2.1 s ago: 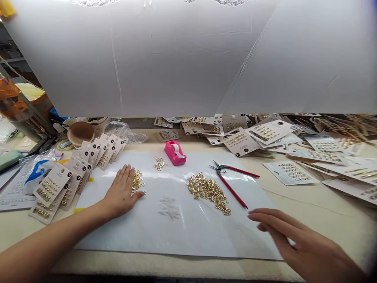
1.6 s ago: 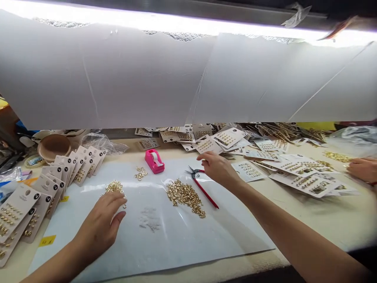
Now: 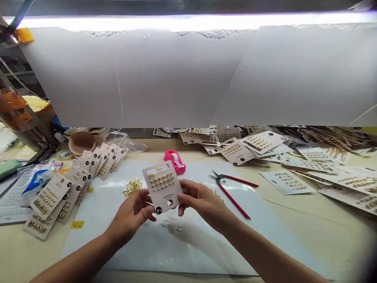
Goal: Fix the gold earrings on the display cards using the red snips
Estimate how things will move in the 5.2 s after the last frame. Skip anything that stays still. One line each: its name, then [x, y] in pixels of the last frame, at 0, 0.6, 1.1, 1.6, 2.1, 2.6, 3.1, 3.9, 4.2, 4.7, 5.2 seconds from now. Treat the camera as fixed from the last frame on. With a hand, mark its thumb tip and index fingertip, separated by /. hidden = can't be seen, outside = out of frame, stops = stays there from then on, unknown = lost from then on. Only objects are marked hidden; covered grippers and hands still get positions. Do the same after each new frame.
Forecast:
earring display card: [163, 187] [164, 209] [144, 187] [131, 178] [128, 176] [133, 182] [134, 182] [136, 182] [142, 184] [143, 191] [140, 186]
left hand: [152, 205]/[152, 192] [148, 198]/[146, 188] [135, 186]/[134, 182] [127, 181]/[125, 170] [134, 184]/[125, 169] [139, 192]/[132, 175] [141, 194]/[132, 175] [139, 193]/[134, 173] [143, 197]/[143, 178] [147, 197]/[143, 186] [146, 198]/[149, 189]
right hand: [176, 193]/[165, 184] [161, 192]/[153, 191] [172, 178]/[167, 180] [159, 176]/[156, 179] [153, 202]/[150, 204] [151, 195]/[146, 195] [148, 196]/[145, 200] [152, 186]/[152, 190] [145, 202]/[144, 199] [153, 202]/[152, 204] [150, 200]/[147, 202]

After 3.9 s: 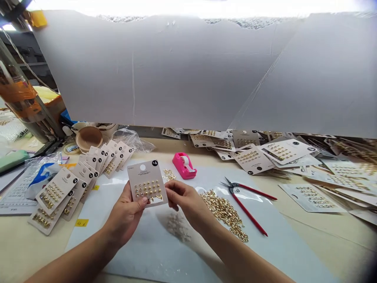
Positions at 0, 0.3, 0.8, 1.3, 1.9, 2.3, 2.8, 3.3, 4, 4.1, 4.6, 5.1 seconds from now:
earring display card: [147, 184] [154, 188] [154, 195] [152, 190] [147, 185] [144, 190] [149, 193] [149, 195] [145, 191] [145, 192] [150, 196] [150, 196]
red-handled snips: [244, 197] [244, 197] [244, 197] [244, 197] [244, 197] [246, 196] [264, 195] [211, 218] [199, 225] [200, 225] [236, 234] [234, 235]
left hand: [149, 195]/[143, 174] [154, 201]/[154, 180] [158, 201]/[153, 188] [157, 202]/[160, 192] [155, 197]/[155, 184] [158, 205]/[157, 189] [164, 205]/[163, 190] [163, 207]/[164, 194] [162, 206]/[163, 194] [162, 207]/[163, 193] [166, 209]/[165, 195] [166, 210]/[164, 192]
right hand: [163, 189]/[162, 193] [156, 207]/[153, 202] [163, 206]/[163, 209] [161, 205]/[158, 206] [198, 193]/[192, 188] [237, 198]/[241, 187] [265, 206]/[259, 198] [214, 218]/[207, 213] [207, 225]/[200, 221] [207, 222]/[199, 219] [241, 246]/[233, 223] [241, 248]/[232, 225]

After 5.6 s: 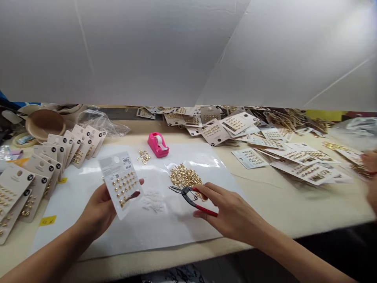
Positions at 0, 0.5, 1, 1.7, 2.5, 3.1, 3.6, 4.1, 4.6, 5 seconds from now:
earring display card: [121, 182] [122, 183] [121, 182] [123, 181] [120, 174] [113, 170] [113, 168] [113, 170] [115, 171] [120, 174]
red-handled snips: [193, 198] [156, 206] [153, 203] [148, 203] [210, 164] [211, 172] stops
left hand: [131, 193]/[134, 178] [131, 194]/[134, 180] [130, 193]/[133, 180] [132, 195]/[131, 192] [126, 188]/[127, 183] [122, 183]/[119, 178] [121, 183]/[120, 178] [121, 183]/[121, 176] [124, 185]/[122, 177] [128, 190]/[126, 185]
right hand: [195, 209]/[190, 191] [162, 215]/[159, 194] [159, 212]/[158, 192] [157, 210]/[150, 196] [204, 170]/[214, 163] [184, 187]/[179, 190] [161, 190]/[158, 193] [162, 191]/[160, 194] [163, 189]/[160, 191] [141, 186]/[136, 190]

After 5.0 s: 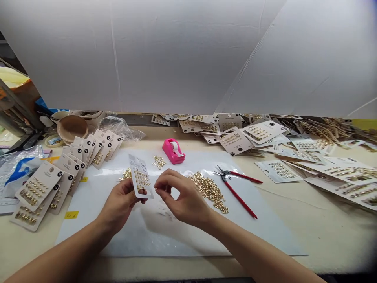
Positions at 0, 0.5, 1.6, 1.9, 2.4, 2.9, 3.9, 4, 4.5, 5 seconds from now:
earring display card: [141, 176] [142, 180] [143, 181] [144, 182] [144, 184] [144, 183] [147, 167] [146, 167] [127, 159] [130, 162]
left hand: [148, 192]/[146, 188] [149, 194]/[146, 193] [150, 194]/[143, 196] [150, 195]/[144, 197] [151, 198]/[143, 198] [147, 197]/[143, 198] [132, 176]/[128, 171] [134, 176]/[129, 168] [127, 170]/[120, 161] [131, 176]/[123, 163]
right hand: [161, 190]/[157, 193] [155, 188]/[147, 190] [154, 190]/[148, 194] [154, 190]/[148, 193] [151, 194]/[149, 198] [153, 194]/[151, 198] [157, 178]/[153, 181] [157, 177]/[152, 180] [147, 183]/[143, 185] [154, 185]/[150, 185]

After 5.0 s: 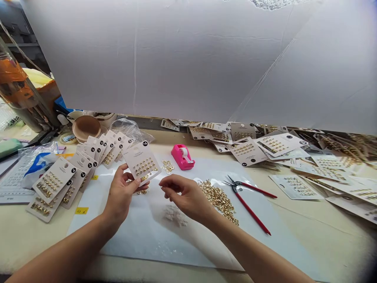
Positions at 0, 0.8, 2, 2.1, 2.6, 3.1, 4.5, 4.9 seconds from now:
earring display card: [142, 164] [145, 167] [165, 185] [164, 185] [147, 189] [141, 186] stops
red-handled snips: [246, 194] [246, 194] [246, 194] [246, 194] [246, 194] [246, 194] [249, 192] [231, 215]
left hand: [143, 177]/[134, 164] [150, 184]/[140, 172] [158, 194]/[157, 176] [157, 191]/[156, 176] [159, 195]/[160, 185] [159, 192]/[159, 180] [160, 193]/[160, 182] [158, 195]/[160, 184]
right hand: [164, 188]/[160, 188] [159, 182]/[158, 186] [160, 201]/[151, 192] [159, 200]/[153, 195] [160, 195]/[158, 197] [210, 198]/[204, 201] [250, 203]/[244, 190] [244, 228]/[227, 206]

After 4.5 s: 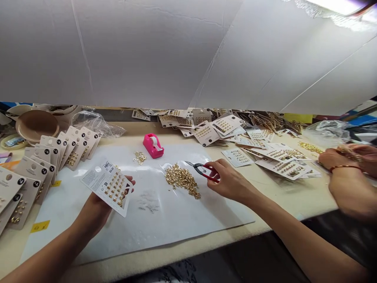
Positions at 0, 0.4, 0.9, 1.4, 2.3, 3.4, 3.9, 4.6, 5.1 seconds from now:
earring display card: [108, 186] [109, 186] [109, 186] [114, 190] [112, 195] [113, 187] [113, 187] [112, 190] [112, 190]
red-handled snips: [203, 170] [190, 193] [189, 194] [153, 207] [145, 206] [194, 170] stops
left hand: [125, 188]/[127, 177] [125, 191]/[128, 179] [126, 190]/[128, 178] [129, 197]/[132, 183] [125, 193]/[133, 186] [128, 193]/[129, 183] [129, 195]/[129, 184] [129, 196]/[131, 183] [129, 196]/[132, 186]
right hand: [206, 179]/[202, 169] [202, 200]/[189, 185] [200, 201]/[189, 188] [170, 212]/[156, 194] [162, 211]/[148, 195] [179, 169]/[176, 168] [146, 178]/[144, 181] [127, 193]/[126, 193] [127, 194]/[126, 195]

